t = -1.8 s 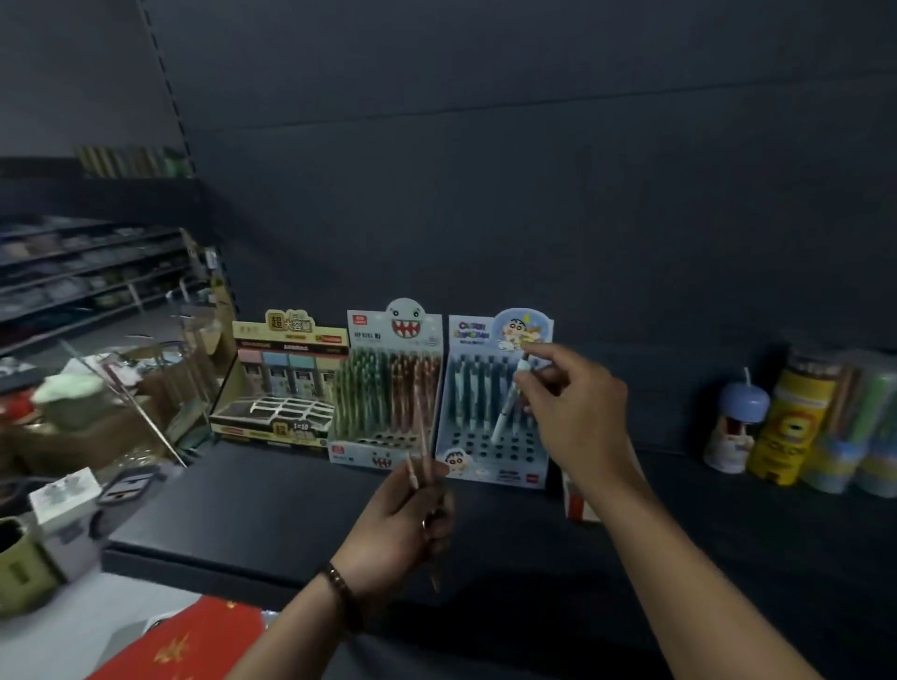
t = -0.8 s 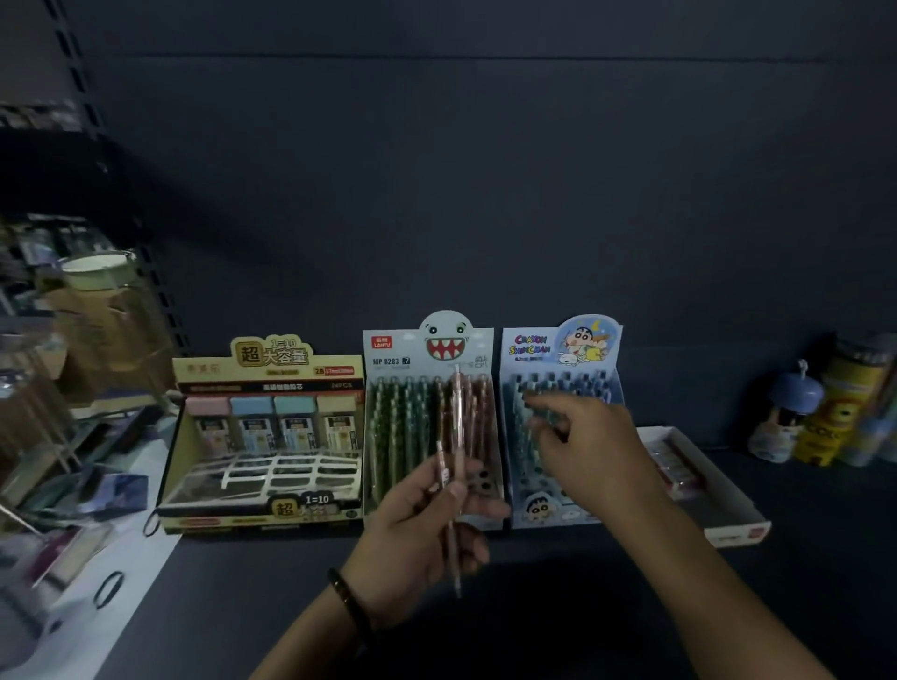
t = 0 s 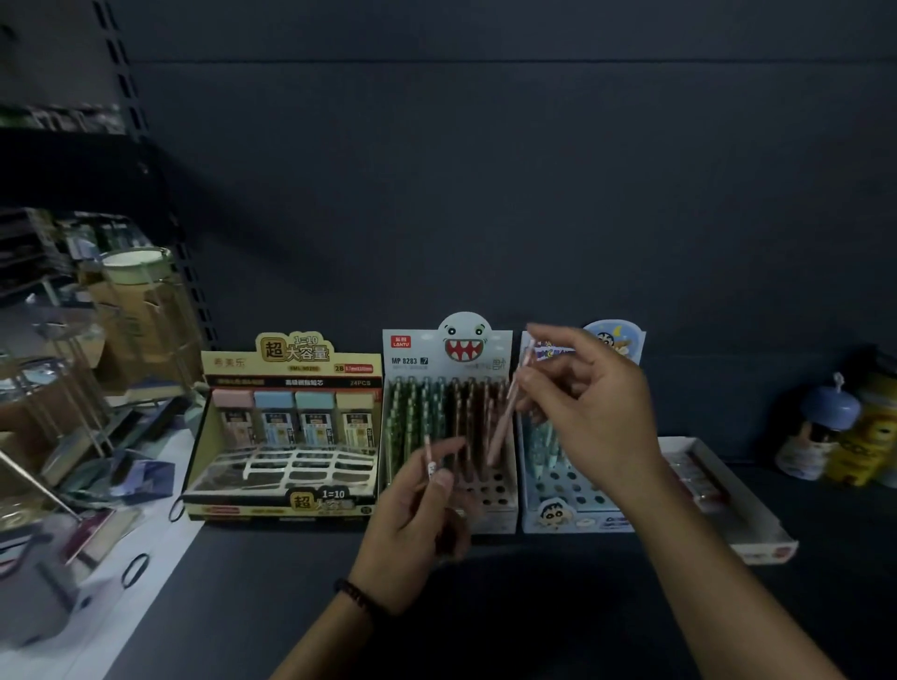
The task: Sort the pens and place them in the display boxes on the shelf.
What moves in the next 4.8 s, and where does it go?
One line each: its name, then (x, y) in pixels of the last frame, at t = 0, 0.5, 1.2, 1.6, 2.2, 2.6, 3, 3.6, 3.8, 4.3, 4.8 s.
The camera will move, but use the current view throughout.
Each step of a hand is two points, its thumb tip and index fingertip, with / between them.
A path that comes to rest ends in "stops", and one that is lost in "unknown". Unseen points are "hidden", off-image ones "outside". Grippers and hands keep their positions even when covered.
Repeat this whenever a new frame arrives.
pink pen: (507, 408) (505, 432) hidden hidden hidden hidden hidden hidden hidden hidden hidden
pink pen: (433, 484) (443, 474) (462, 453) (500, 429) (489, 442) hidden hidden hidden hidden hidden hidden
left hand: (445, 470)/(465, 448) (450, 487)/(456, 460) (461, 492)/(465, 471) (462, 496)/(474, 473) (466, 525)/(489, 517) (478, 537)/(498, 535) outside unknown
right hand: (528, 374)/(529, 336) (508, 403)/(510, 369) (478, 414)/(482, 390) (519, 392)/(525, 364) (491, 427)/(490, 410) (508, 448)/(516, 405) outside unknown

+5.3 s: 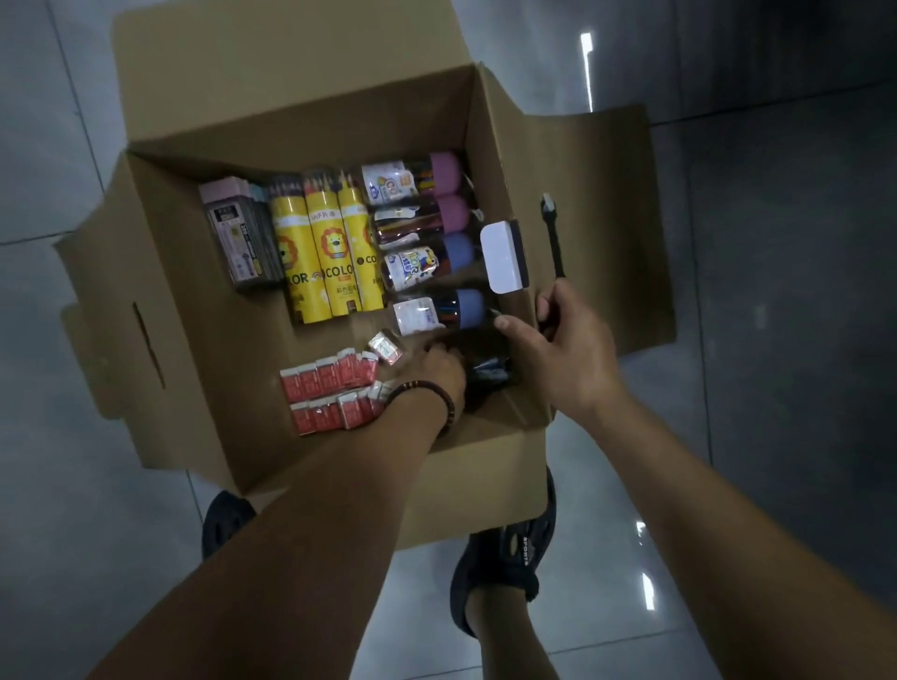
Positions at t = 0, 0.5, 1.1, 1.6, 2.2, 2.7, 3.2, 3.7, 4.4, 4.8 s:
left hand: (452, 383)/(448, 353) (453, 349)/(453, 359) unknown
right hand: (507, 321)/(538, 324) (515, 295)/(538, 302) unknown

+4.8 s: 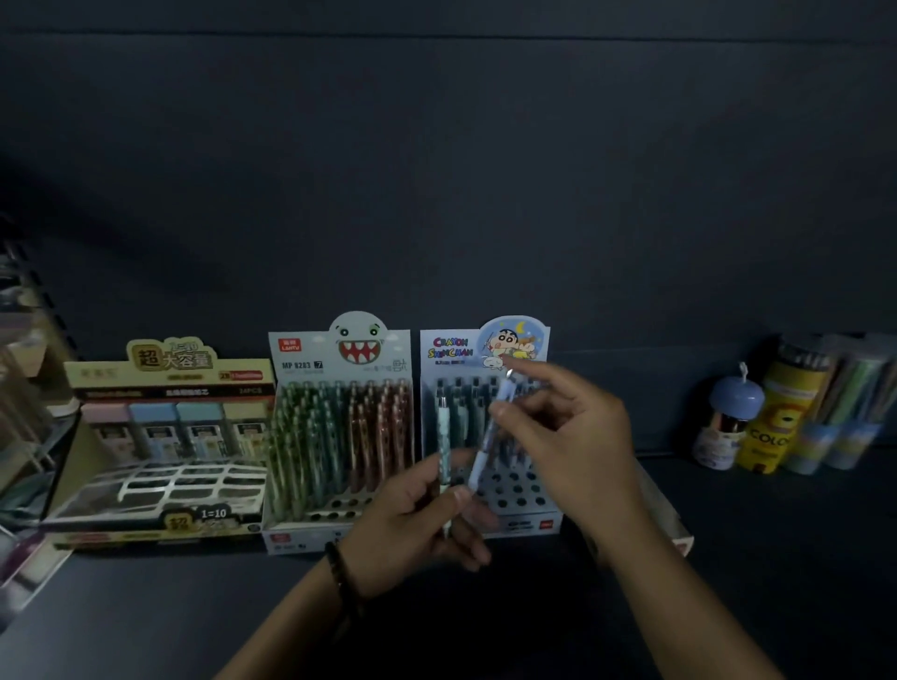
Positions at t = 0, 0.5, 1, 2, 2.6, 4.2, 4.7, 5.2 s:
mint green pen: (444, 460) (424, 438) (446, 429) (466, 427) (457, 436) hidden hidden hidden
left hand: (472, 491)/(483, 460) (433, 471)/(454, 466) (449, 479)/(437, 464) (469, 509)/(459, 496) (464, 509)/(460, 501) unknown
right hand: (499, 406)/(505, 361) (512, 402)/(513, 368) (499, 422)/(495, 406) (468, 400)/(465, 373) (462, 406)/(461, 389) unknown

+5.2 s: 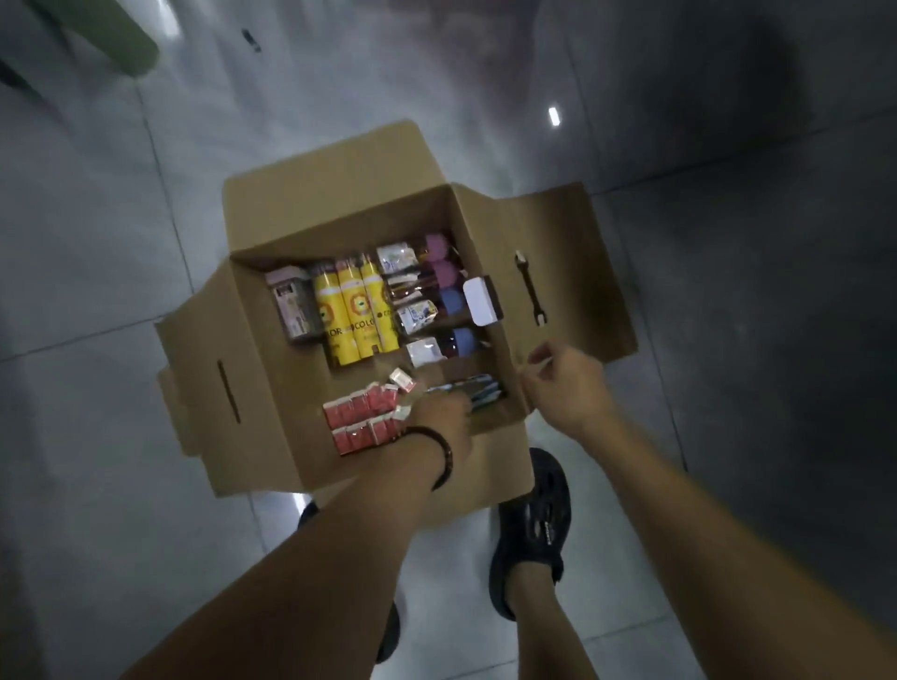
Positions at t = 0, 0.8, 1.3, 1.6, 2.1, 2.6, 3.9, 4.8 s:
left hand: (458, 426)/(462, 411) (475, 404)/(465, 408) (374, 378)/(395, 367) unknown
right hand: (515, 367)/(527, 366) (511, 367)/(527, 359) (471, 319)/(464, 315) unknown

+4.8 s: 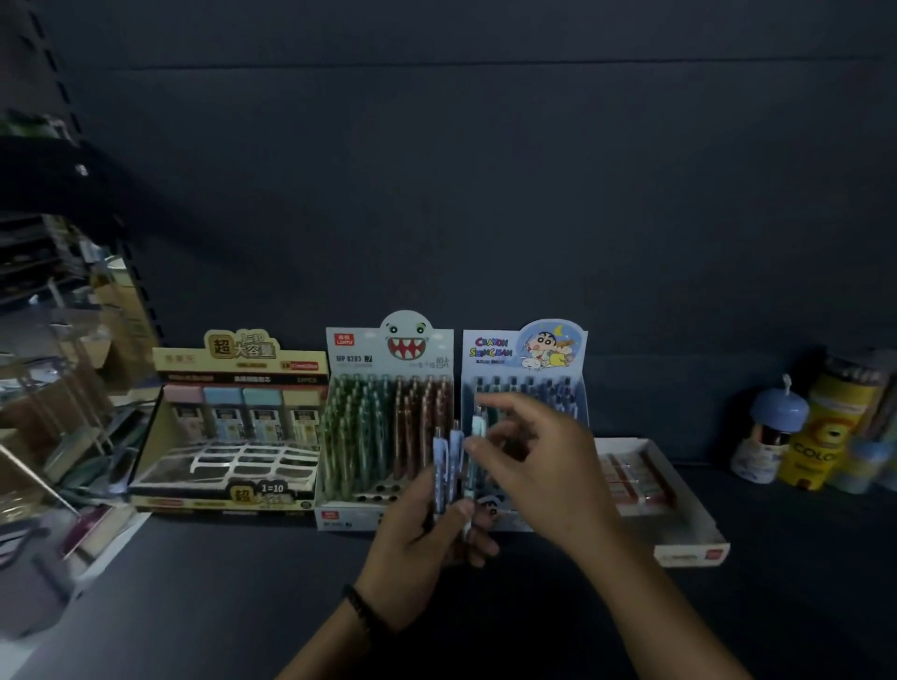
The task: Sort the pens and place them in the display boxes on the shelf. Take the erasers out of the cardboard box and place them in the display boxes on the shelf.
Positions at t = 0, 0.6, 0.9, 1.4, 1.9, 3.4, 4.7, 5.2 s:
mint green pen: (474, 465) (493, 439) (484, 438) hidden hidden hidden hidden hidden
periwinkle blue pen: (454, 477) (433, 460) (450, 456) (540, 447) (587, 427) hidden hidden hidden
periwinkle blue pen: (439, 482) (423, 465) (430, 468) (515, 455) (530, 465) (590, 427) hidden hidden
left hand: (463, 496)/(470, 462) (441, 493)/(456, 467) (448, 491)/(456, 490) (521, 496)/(534, 473) (524, 487)/(530, 510) (560, 552)/(592, 525) unknown
right hand: (472, 436)/(477, 394) (494, 413)/(501, 382) (477, 432)/(481, 416) (545, 430)/(548, 386) (591, 400)/(599, 366) (602, 408)/(600, 370) unknown

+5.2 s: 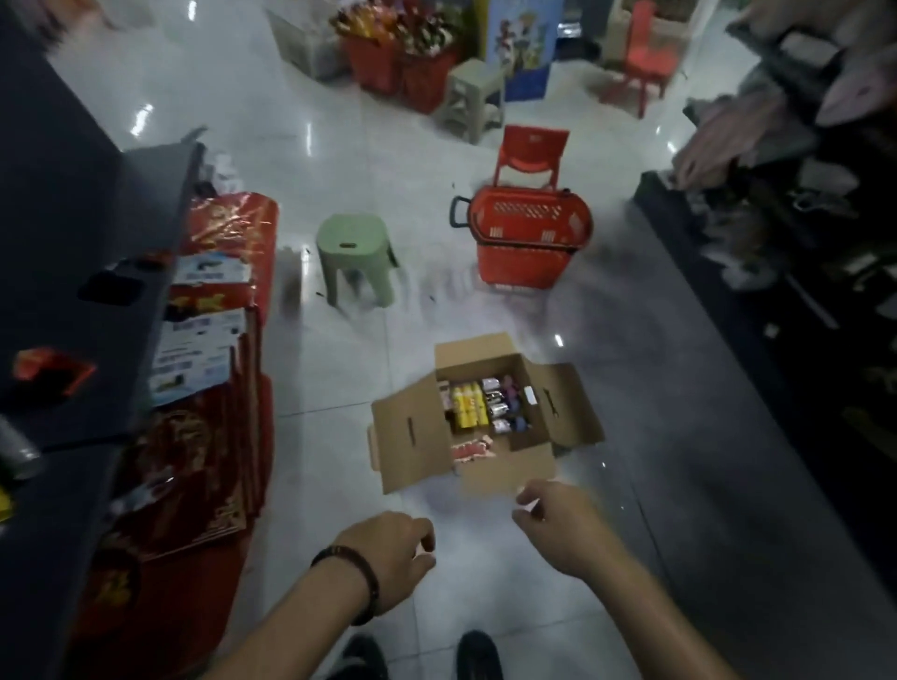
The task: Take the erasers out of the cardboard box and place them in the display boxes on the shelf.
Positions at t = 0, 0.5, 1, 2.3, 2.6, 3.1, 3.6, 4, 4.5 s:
red and white eraser: hidden hidden hidden (486, 460) (488, 451) (475, 360) (414, 230) (74, 278) hidden
handful of red and white erasers: hidden hidden hidden hidden hidden (467, 379) (384, 270) (32, 361) hidden
left hand: (438, 550)/(431, 546) (478, 453)/(478, 452) (479, 452)/(482, 443) (492, 457)/(486, 464) (490, 456)/(487, 458) (456, 362)/(475, 366) (395, 241)/(393, 256) (52, 283)/(76, 287) unknown
right hand: (510, 509)/(516, 501) (519, 425)/(521, 423) (487, 447)/(479, 427) (478, 457)/(481, 456) (485, 449)/(485, 446) (467, 369)/(462, 363) (414, 241)/(402, 195) (91, 306)/(8, 225) unknown

